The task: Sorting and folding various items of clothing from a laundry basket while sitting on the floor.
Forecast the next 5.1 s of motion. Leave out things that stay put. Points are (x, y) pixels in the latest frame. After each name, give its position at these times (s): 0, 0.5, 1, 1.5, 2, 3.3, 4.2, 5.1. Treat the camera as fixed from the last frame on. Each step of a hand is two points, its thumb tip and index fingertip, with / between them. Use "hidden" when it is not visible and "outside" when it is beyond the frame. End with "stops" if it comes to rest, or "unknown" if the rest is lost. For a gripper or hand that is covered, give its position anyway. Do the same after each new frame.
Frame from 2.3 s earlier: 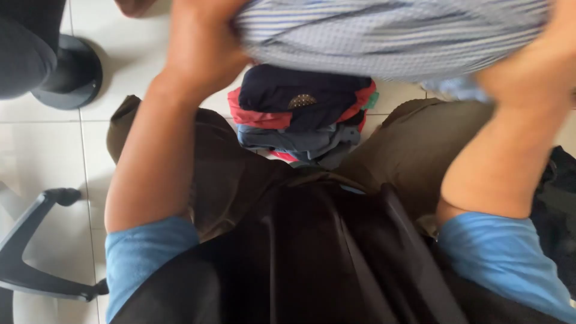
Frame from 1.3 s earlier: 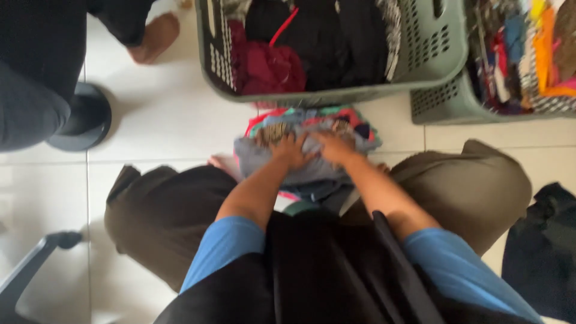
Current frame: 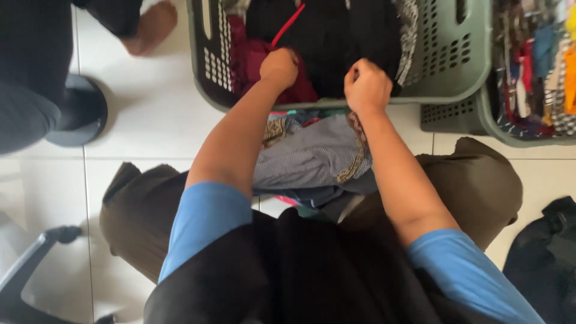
maroon garment: (265, 68) (341, 51) (421, 32) (397, 42) (365, 47) (328, 49) (295, 114) (316, 113)
left hand: (290, 68)/(295, 65) (367, 13)/outside (317, 92)/(335, 47) (314, 84)/(312, 79) (305, 48)/(319, 39) (312, 64)/(311, 49) (317, 86)/(316, 68) (338, 94)/(337, 77)
right hand: (354, 74)/(355, 75) (339, 58)/(362, 21) (417, 28)/outside (517, 4)/outside outside (395, 11)/(403, 24) (323, 102)/(324, 38) (326, 96)/(329, 37)

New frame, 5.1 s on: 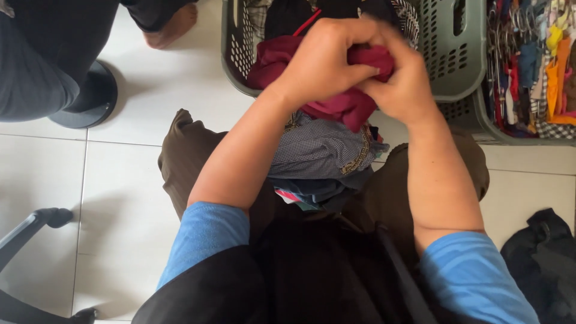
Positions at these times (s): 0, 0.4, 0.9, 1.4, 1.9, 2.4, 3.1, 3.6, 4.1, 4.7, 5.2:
maroon garment: (347, 90) (396, 82) (383, 55) (357, 85) (384, 65) (385, 70) (385, 60) (387, 75) (371, 74) (352, 72) (366, 65)
left hand: (369, 73)/(372, 56) (322, 59)/(330, 54) (291, 6)/(292, 0) (381, 56)/(368, 21) (372, 80)/(368, 36) (352, 33)/(357, 25) (323, 19)/outside (346, 78)/(369, 22) (360, 92)/(380, 98) (317, 40)/(336, 41) (323, 15)/(338, 13)
right hand: (353, 80)/(364, 23) (485, 59)/(497, 50) (532, 9)/outside (356, 64)/(370, 11) (415, 38)/(422, 23) (447, 36)/(454, 22) (475, 40)/(519, 9) (446, 29)/(441, 10) unknown

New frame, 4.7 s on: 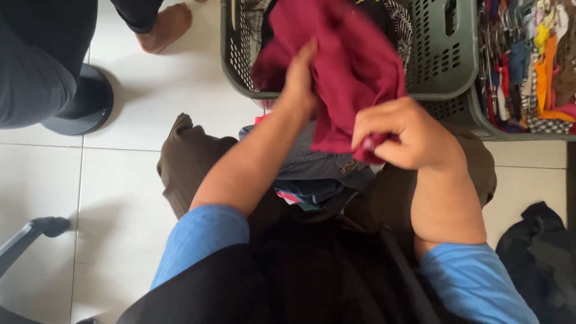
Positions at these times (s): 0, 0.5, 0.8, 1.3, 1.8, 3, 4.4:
maroon garment: (347, 72) (360, 64) (334, 57) (348, 61) (338, 64) (347, 71) (335, 55)
left hand: (311, 41)/(330, 42) (317, 16)/(331, 14) (334, 34)/(331, 18) (368, 86)/(371, 75) (313, 7)/(327, 2) (333, 26)/(348, 32) outside
right hand: (381, 149)/(361, 150) (375, 157)/(359, 160) (439, 58)/(454, 1) (390, 55)/(389, 26) (371, 118)/(342, 95) (333, 93)/(385, 13) (342, 119)/(393, 25)

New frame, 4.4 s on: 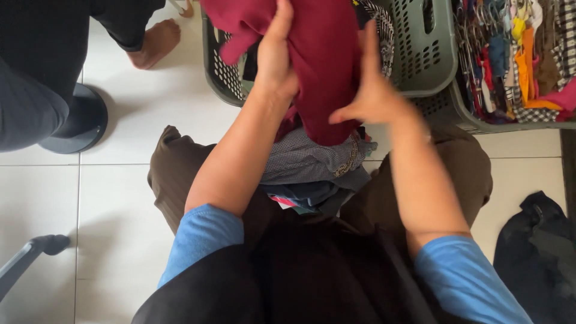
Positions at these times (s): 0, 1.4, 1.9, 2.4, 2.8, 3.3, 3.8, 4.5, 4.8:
maroon garment: (320, 59) (394, 67) (302, 127) (296, 124) (305, 134) stops
black T-shirt with white and yellow print: hidden hidden (352, 57) (352, 57) (355, 22) (344, 13) (344, 21) (297, 26) (298, 23)
left hand: (283, 5)/(308, 3) (311, 68)/(296, 35) (299, 156)/(301, 119) (306, 124)/(309, 108) (286, 70)/(282, 59) (284, 73)/(280, 69) (286, 74)/(280, 61) outside (280, 27)/(301, 27)
right hand: (332, 120)/(373, 27) (417, 88)/(424, 29) (379, 128)/(383, 108) (340, 141)/(339, 124) (358, 65)/(357, 53) (340, 35)/(364, 4) (353, 13)/(351, 7) (361, 36)/(351, 19) (341, 30)/outside

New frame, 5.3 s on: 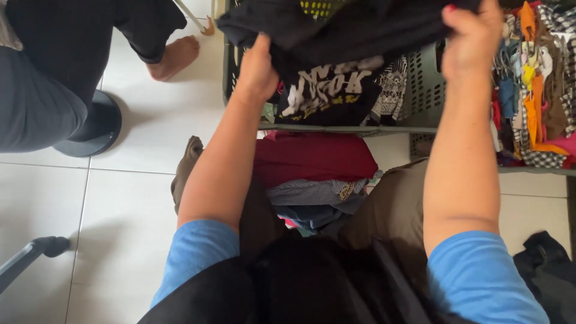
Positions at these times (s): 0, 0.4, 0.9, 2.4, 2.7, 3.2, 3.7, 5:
black T-shirt with white and yellow print: (337, 45) (351, 60) (355, 77) (333, 61) (344, 59) (337, 81) (360, 74) (353, 64)
left hand: (265, 30)/(281, 24) (268, 30)/(252, 27) (336, 91)/(344, 37) (261, 19)/(259, 17) (263, 17)/(261, 15) (330, 60)/(331, 51) (309, 89)/(311, 79) (305, 42)/(317, 31)
right hand: (447, 19)/outside (456, 29)/outside (387, 68)/(387, 48) (421, 55)/(416, 38) (442, 37)/(449, 16) (333, 84)/(333, 30) (407, 31)/(400, 19) (468, 16)/(476, 13)

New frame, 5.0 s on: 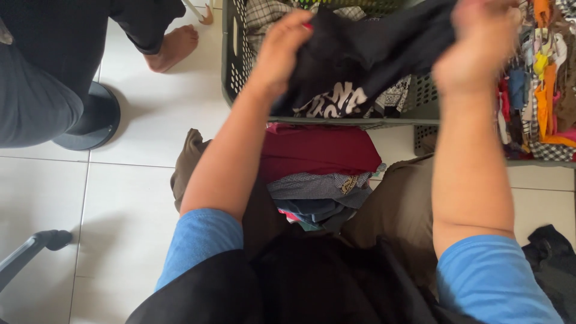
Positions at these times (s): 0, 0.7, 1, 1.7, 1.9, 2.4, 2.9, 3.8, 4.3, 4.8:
black T-shirt with white and yellow print: (356, 56) (361, 60) (362, 54) (366, 62) (356, 58) (371, 68) (368, 68) (378, 63) (340, 62) (353, 70)
left hand: (306, 34)/(318, 21) (301, 59)/(302, 52) (298, 29)/(307, 20) (278, 36)/(280, 31) (271, 13)/(274, 7) (354, 68)/(333, 3) (359, 114)/(358, 103) (345, 97)/(361, 77) (323, 58)/(335, 44) (306, 29)/(340, 35)
right hand: (476, 5)/(483, 1) (447, 12)/outside unknown

